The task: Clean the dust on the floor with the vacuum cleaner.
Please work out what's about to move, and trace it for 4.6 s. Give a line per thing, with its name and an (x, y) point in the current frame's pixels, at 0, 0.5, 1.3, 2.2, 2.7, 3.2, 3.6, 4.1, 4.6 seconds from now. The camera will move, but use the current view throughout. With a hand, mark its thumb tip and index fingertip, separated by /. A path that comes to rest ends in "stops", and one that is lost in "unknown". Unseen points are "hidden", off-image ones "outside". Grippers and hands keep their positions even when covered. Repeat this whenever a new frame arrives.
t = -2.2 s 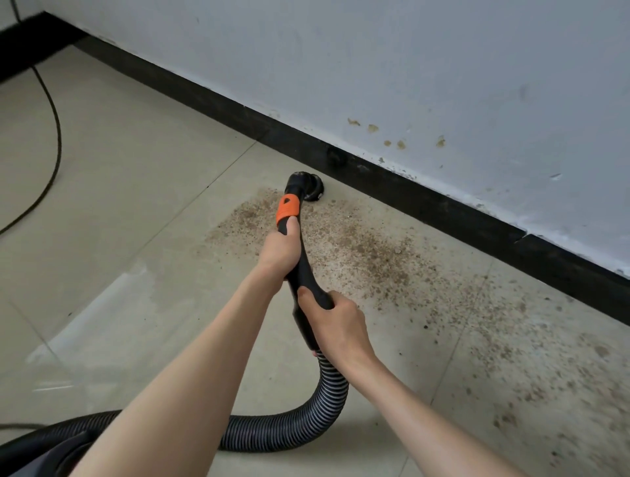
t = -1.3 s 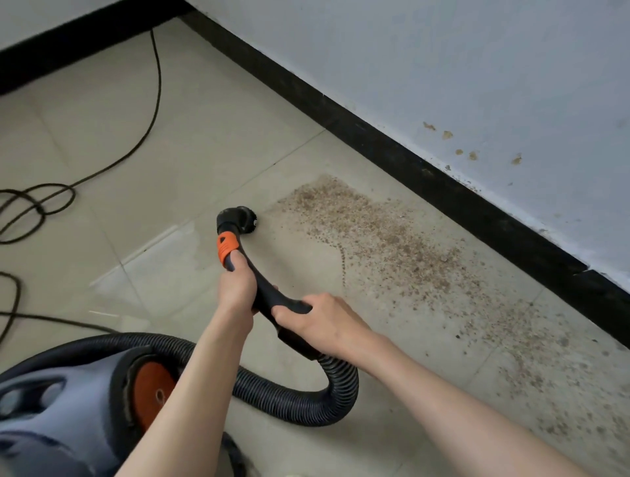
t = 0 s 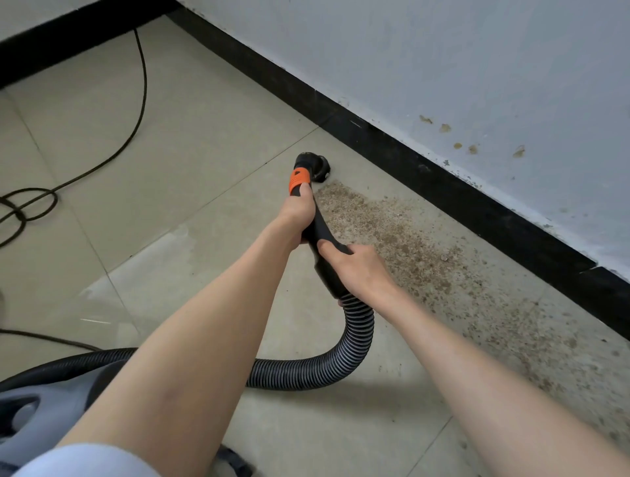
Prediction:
black vacuum hose wand with orange collar: (317, 226) (257, 305) (297, 323) (306, 356) (232, 354) (276, 361) (287, 331) (263, 289) (255, 287)
left hand: (305, 183)/(311, 207) (226, 263)/(234, 282) (268, 265)/(263, 287) (282, 299)/(285, 318) (189, 317)/(200, 331) (269, 300)/(278, 322) (275, 270)/(283, 293) (254, 238)/(262, 261) (248, 235)/(248, 254)
right hand: (312, 241)/(328, 269) (265, 326)/(295, 342) (299, 346)/(310, 374) (305, 368)/(319, 411) (233, 359)/(263, 389) (311, 347)/(308, 369) (298, 344)/(292, 372) (264, 331)/(286, 338) (279, 308)/(287, 351)

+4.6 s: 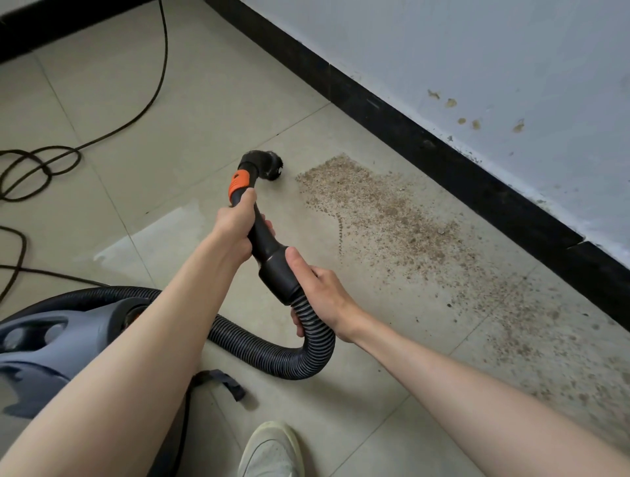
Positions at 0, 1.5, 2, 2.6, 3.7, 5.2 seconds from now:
black vacuum hose wand with orange collar: (261, 236) (319, 206) (309, 203) (346, 236) (300, 253) (304, 271)
left hand: (258, 192)/(256, 210) (316, 167)/(315, 183) (308, 161)/(307, 176) (358, 190)/(354, 206) (296, 206)/(295, 223) (303, 223)/(303, 237)
right hand: (281, 249)/(286, 292) (318, 218)/(327, 245) (307, 213)/(314, 239) (339, 251)/(338, 275) (301, 267)/(311, 296) (297, 295)/(309, 318)

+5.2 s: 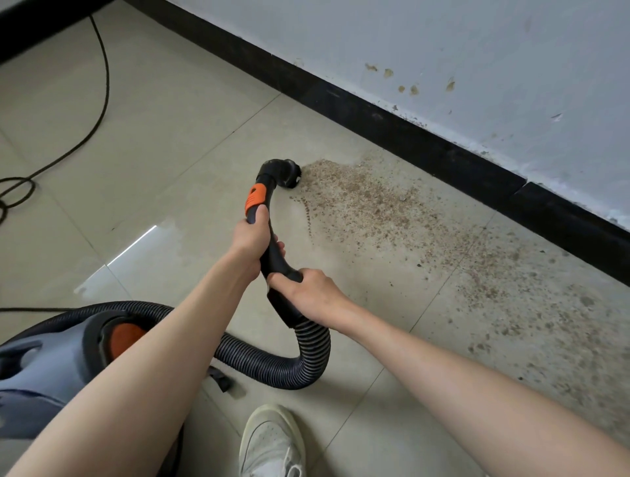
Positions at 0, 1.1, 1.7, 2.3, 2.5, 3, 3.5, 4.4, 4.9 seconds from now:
black vacuum hose wand with orange collar: (272, 254) (252, 272) (293, 253) (312, 229) (280, 245) (273, 293) (305, 267) (317, 197) (343, 232)
left hand: (264, 209)/(267, 223) (248, 226)/(251, 243) (294, 205)/(294, 222) (313, 180)/(313, 197) (274, 199)/(275, 215) (269, 241)/(271, 258) (305, 216)/(306, 232) (320, 158)/(319, 173) (355, 186)/(352, 201)
right hand: (265, 275)/(282, 296) (246, 294)/(268, 313) (286, 269)/(301, 291) (304, 242)/(315, 261) (274, 264)/(293, 282) (265, 315)/(287, 336) (297, 286)/(313, 305) (310, 210)/(322, 231) (332, 246)/(340, 265)

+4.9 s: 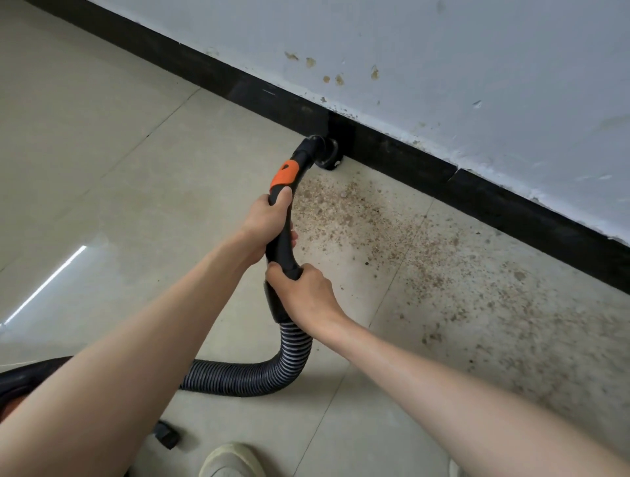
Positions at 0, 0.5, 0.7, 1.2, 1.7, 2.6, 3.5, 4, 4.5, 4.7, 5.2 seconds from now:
black vacuum hose wand with orange collar: (281, 243) (303, 266) (293, 258) (220, 218) (229, 241) (281, 259) (237, 276) (280, 283) (198, 279) (206, 285) (270, 303)
left hand: (288, 191)/(288, 207) (318, 210)/(317, 225) (311, 205)/(310, 222) (223, 175)/(230, 196) (240, 194)/(244, 213) (304, 207)/(304, 222) (254, 221)/(255, 238) (307, 225)/(303, 240) (209, 223)/(210, 240) (218, 227)/(218, 246) (286, 237)/(283, 252)
right hand: (268, 263)/(282, 280) (289, 284)/(301, 304) (275, 277)/(290, 294) (201, 243)/(228, 268) (210, 285)/(232, 294) (258, 288)/(269, 306) (213, 316)/(234, 335) (254, 316)/(261, 332) (173, 319)/(194, 345) (186, 325)/(205, 352) (252, 343)/(256, 346)

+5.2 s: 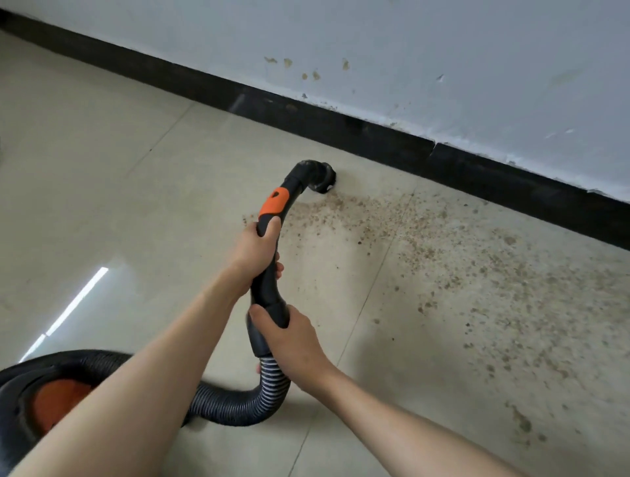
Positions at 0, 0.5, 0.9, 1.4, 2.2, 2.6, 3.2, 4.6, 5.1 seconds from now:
black vacuum hose wand with orange collar: (265, 277) (267, 288) (202, 287) (238, 297) (220, 266) (271, 281) (192, 320) (180, 348) (220, 362)
left hand: (275, 218)/(275, 233) (284, 228)/(282, 244) (205, 231)/(209, 248) (251, 238)/(250, 254) (221, 210)/(224, 226) (284, 223)/(282, 236) (191, 257)/(197, 275) (179, 283)/(183, 296) (238, 292)/(239, 310)
right hand: (248, 309)/(255, 318) (246, 318)/(256, 333) (183, 320)/(208, 341) (219, 333)/(234, 353) (209, 299)/(228, 320) (253, 313)/(263, 326) (180, 356)/(200, 378) (165, 393)/(191, 415) (190, 418)/(213, 441)

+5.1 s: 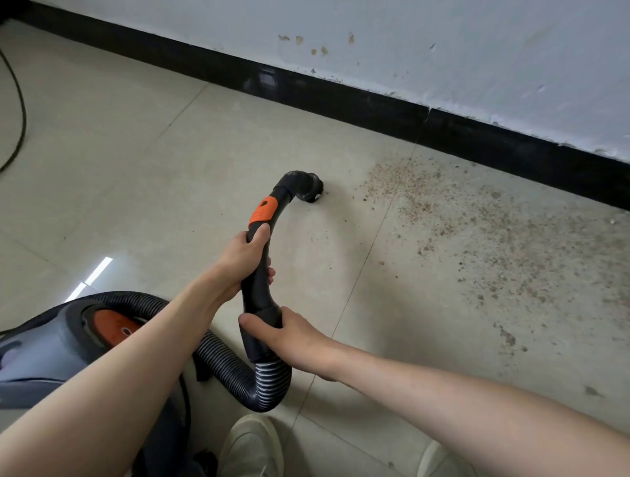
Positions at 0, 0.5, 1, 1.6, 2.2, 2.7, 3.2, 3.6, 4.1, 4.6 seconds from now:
black vacuum hose wand with orange collar: (256, 278) (277, 269) (218, 281) (242, 303) (264, 297) (258, 304) (262, 313) (307, 315) (326, 310) (231, 104)
left hand: (268, 226)/(267, 243) (294, 217)/(295, 234) (215, 226)/(211, 240) (249, 245)/(243, 260) (268, 241)/(269, 259) (244, 252)/(241, 267) (239, 258)/(238, 273) (313, 264)/(304, 278) (347, 274)/(327, 284) (246, 103)/(240, 107)
right hand: (237, 315)/(255, 335) (255, 297)/(276, 307) (203, 320)/(233, 330) (233, 351)/(240, 355) (300, 236)/(301, 257) (224, 227)/(222, 228) (216, 236)/(217, 237) (302, 232)/(302, 233) (330, 219)/(334, 225) (253, 229)/(247, 211)

